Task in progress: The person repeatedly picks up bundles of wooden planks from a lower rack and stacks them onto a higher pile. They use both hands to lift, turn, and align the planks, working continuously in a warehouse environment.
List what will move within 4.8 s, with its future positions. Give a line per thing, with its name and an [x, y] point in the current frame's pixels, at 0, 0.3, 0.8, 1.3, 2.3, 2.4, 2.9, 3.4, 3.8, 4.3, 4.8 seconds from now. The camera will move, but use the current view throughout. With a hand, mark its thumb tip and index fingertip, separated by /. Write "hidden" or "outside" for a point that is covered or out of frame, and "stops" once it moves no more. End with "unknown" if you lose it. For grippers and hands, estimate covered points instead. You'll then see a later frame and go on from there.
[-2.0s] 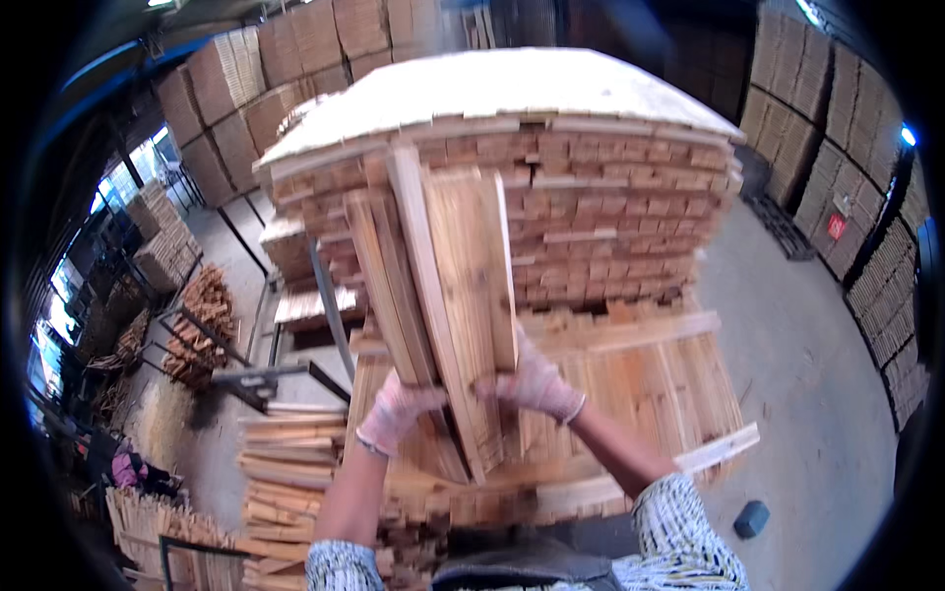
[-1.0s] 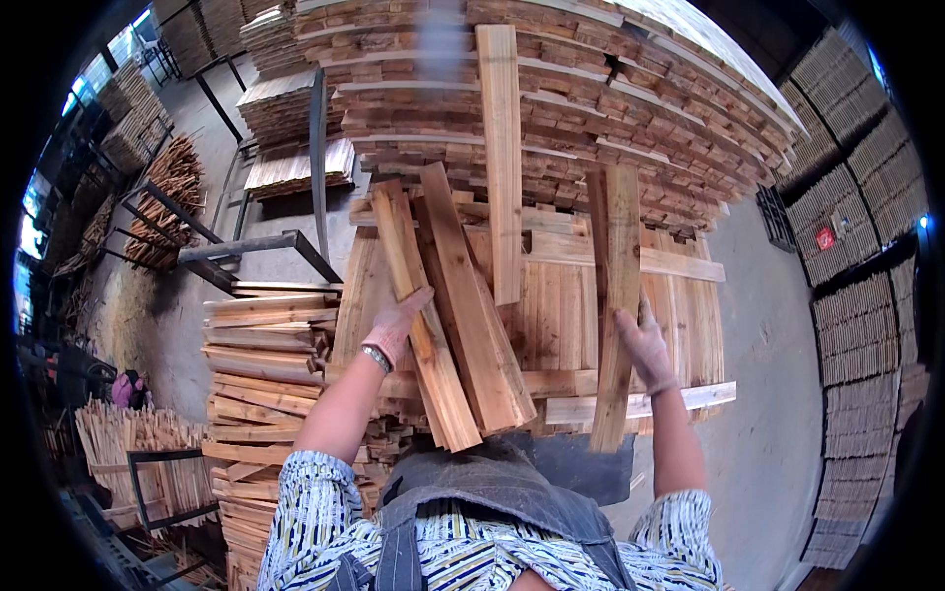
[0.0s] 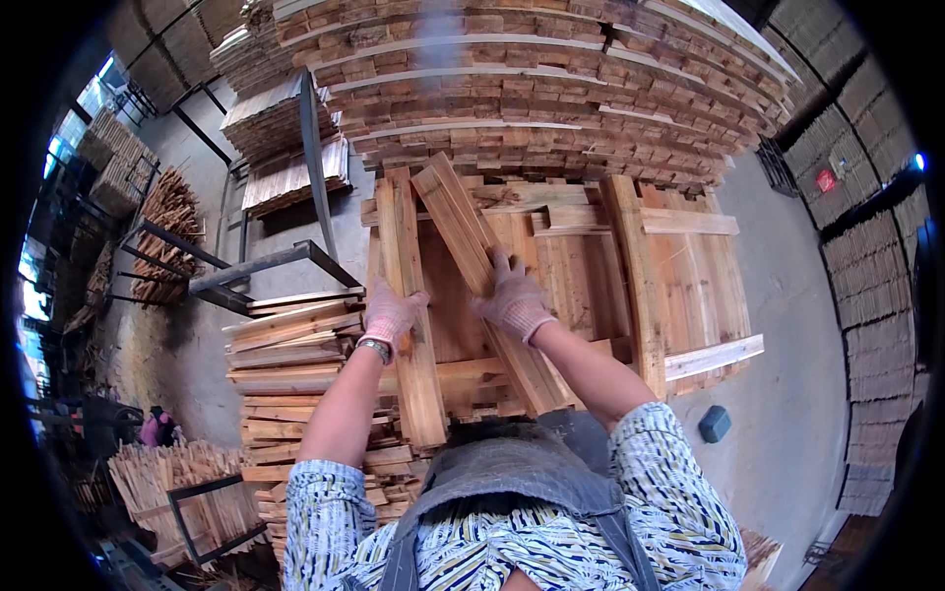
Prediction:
bundle of wooden planks: [450, 295] [439, 298] [443, 290] [435, 295] [431, 305] [435, 301] [430, 301] [436, 304] [446, 301] [434, 304] [427, 297]
left hand: [421, 297]/[383, 285] [426, 295]/[391, 283] [422, 293]/[382, 276] [415, 288]/[398, 275] [385, 283]/[366, 269] [382, 279]/[361, 269] [398, 300]/[375, 283] [397, 304]/[367, 286] [399, 306]/[382, 290] [396, 311]/[366, 290] [386, 280]/[364, 272]
right hand: [476, 304]/[509, 245] [434, 301]/[473, 269] [498, 284]/[527, 261] [430, 274]/[454, 245] [493, 278]/[510, 240] [501, 272]/[516, 239] [513, 261]/[542, 221] [584, 284]/[606, 236] [508, 275]/[525, 240] [491, 290]/[518, 266] [487, 260]/[507, 242]

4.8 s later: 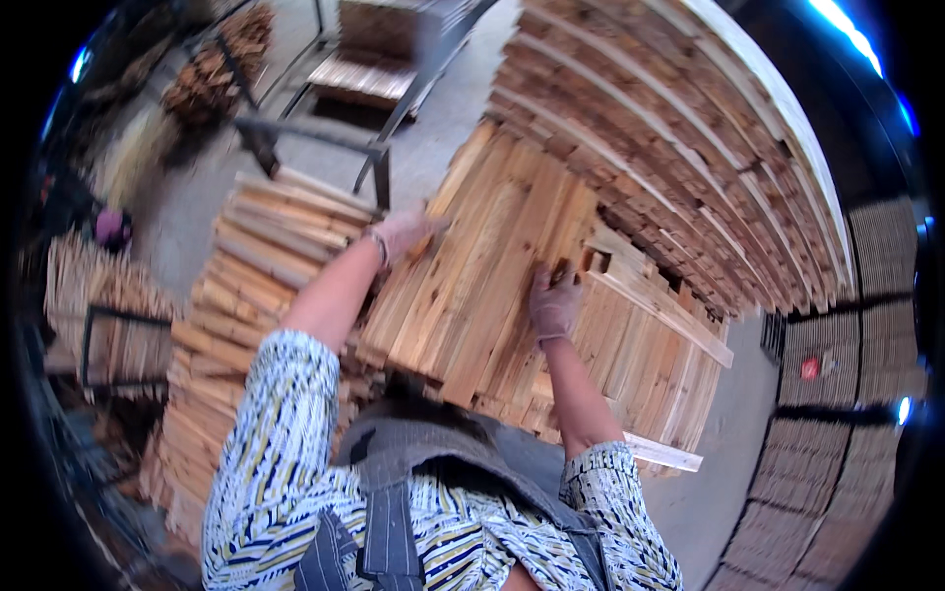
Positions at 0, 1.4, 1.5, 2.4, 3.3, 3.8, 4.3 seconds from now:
bundle of wooden planks: hidden [221, 438] [221, 438] [212, 458] [268, 459] [294, 472] [265, 408]
left hand: [446, 224]/[424, 203] [366, 450]/[360, 447] [319, 482]/[324, 472] [262, 469]/[268, 474] [299, 471]/[294, 480] [319, 500]/[325, 486] [256, 478]/[257, 448]
right hand: [543, 266]/[565, 261] [425, 420]/[415, 405] [382, 450]/[381, 440] [236, 460]/[242, 435] [303, 441]/[309, 423] [312, 443]/[321, 452] [312, 459]/[297, 429]

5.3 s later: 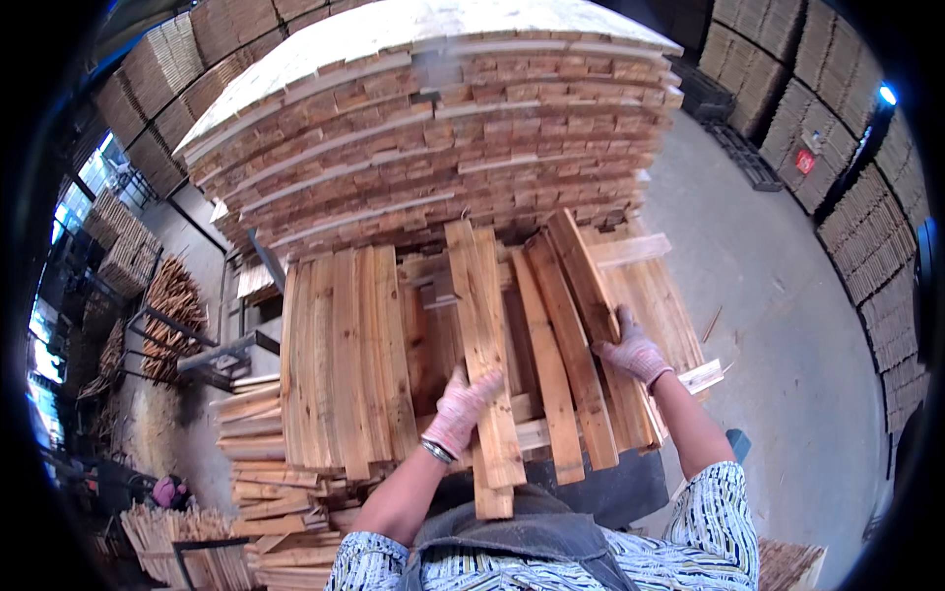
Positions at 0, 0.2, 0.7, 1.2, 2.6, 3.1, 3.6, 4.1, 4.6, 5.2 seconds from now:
bundle of wooden planks: [539, 352] [524, 351] [507, 350] [492, 363] [500, 359] [511, 352] [524, 352] [566, 342] [524, 346] [495, 352]
left hand: [489, 366]/[477, 363] [478, 370]/[429, 341] [429, 368]/[384, 332] [397, 372]/[382, 343] [391, 371]/[381, 346] stops
right hand: [598, 348]/[625, 310] [602, 343]/[630, 303] [454, 355]/[493, 324] [405, 379]/[447, 339] [433, 372]/[442, 338] [440, 354]/[441, 344] [496, 333]/[516, 310] [590, 350]/[619, 307] [521, 348]/[543, 323] [495, 352]/[512, 306]

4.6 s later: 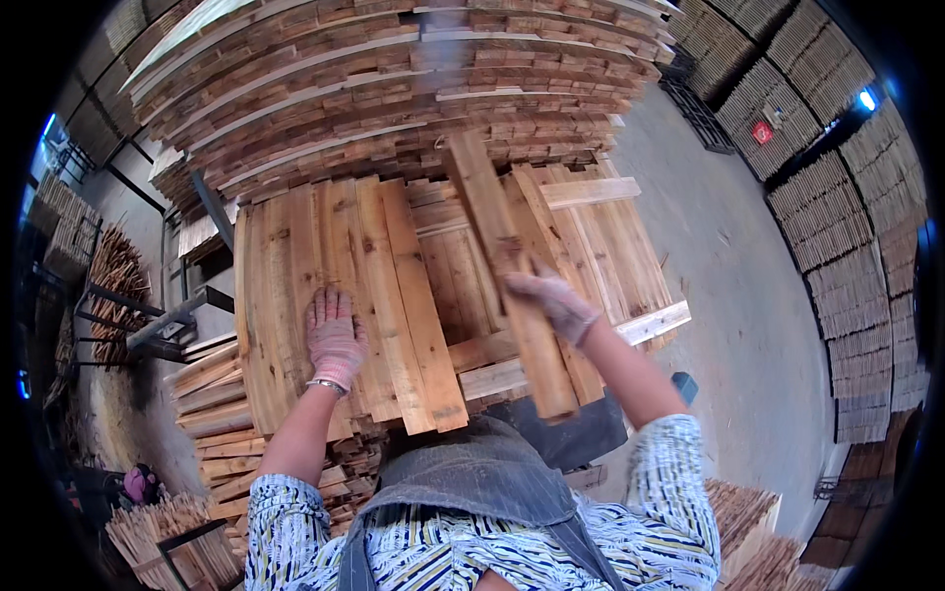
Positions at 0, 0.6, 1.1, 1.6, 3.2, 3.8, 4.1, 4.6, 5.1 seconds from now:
bundle of wooden planks: [502, 281] [467, 287] [443, 289] stops
right hand: [505, 281]/[517, 257] [471, 288]/[485, 240] [450, 278]/[474, 239] [493, 281]/[516, 236] [386, 512]/[388, 509] outside outside outside outside

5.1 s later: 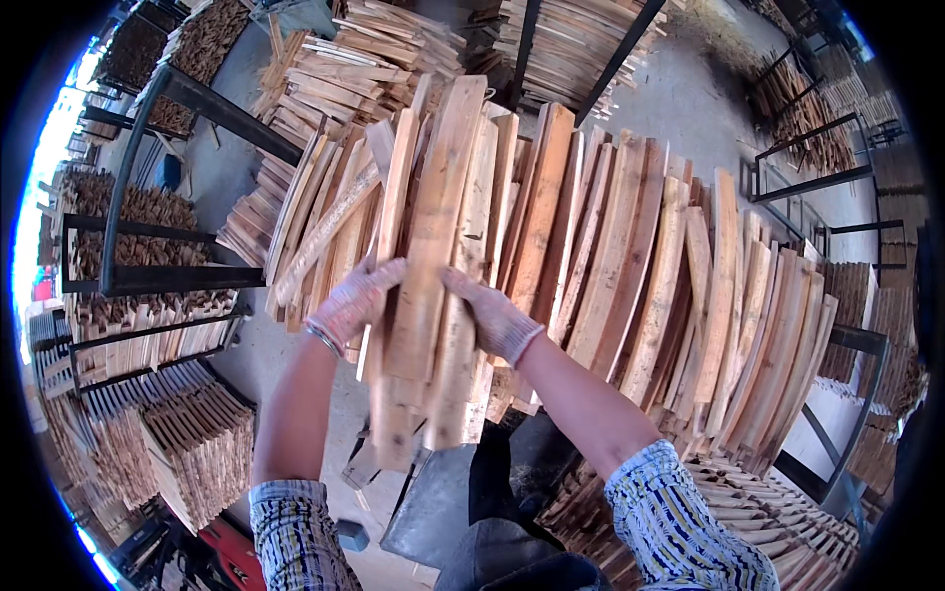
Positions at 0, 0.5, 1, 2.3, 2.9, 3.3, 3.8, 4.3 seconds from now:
bundle of wooden planks: [428, 266] [578, 418] [700, 549] hidden outside outside outside outside
left hand: [404, 261]/[396, 257] [542, 440]/[547, 434] [634, 564]/[609, 498] unknown
right hand: [444, 269]/[430, 283] [622, 471]/[615, 446] outside/[674, 545] unknown

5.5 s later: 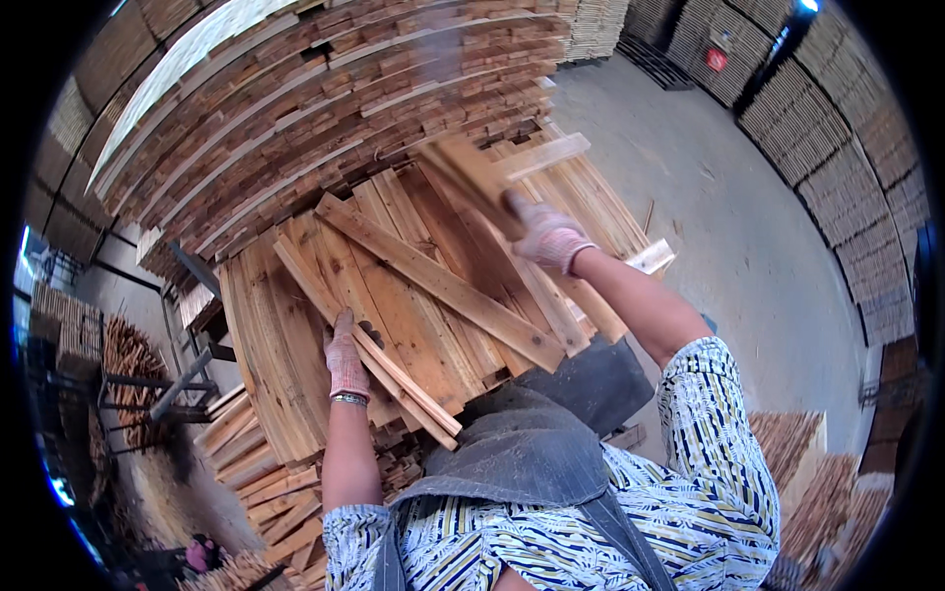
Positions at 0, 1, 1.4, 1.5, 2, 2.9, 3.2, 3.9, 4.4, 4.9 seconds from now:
bundle of wooden planks: [428, 295] [401, 314] [553, 230] [560, 221] hidden hidden hidden hidden hidden hidden
left hand: [347, 310]/[351, 317] [351, 272]/[376, 269] [440, 264]/[396, 249] [416, 303]/[371, 282] [434, 310]/[392, 300] outside outside outside outside outside
right hand: [522, 244]/[516, 197] [457, 264]/[464, 216] [558, 258]/[564, 207] [579, 240]/[585, 200] [561, 230]/[562, 210] [425, 525]/[418, 518] outside outside [455, 583]/[428, 574] [417, 589]/[434, 582]

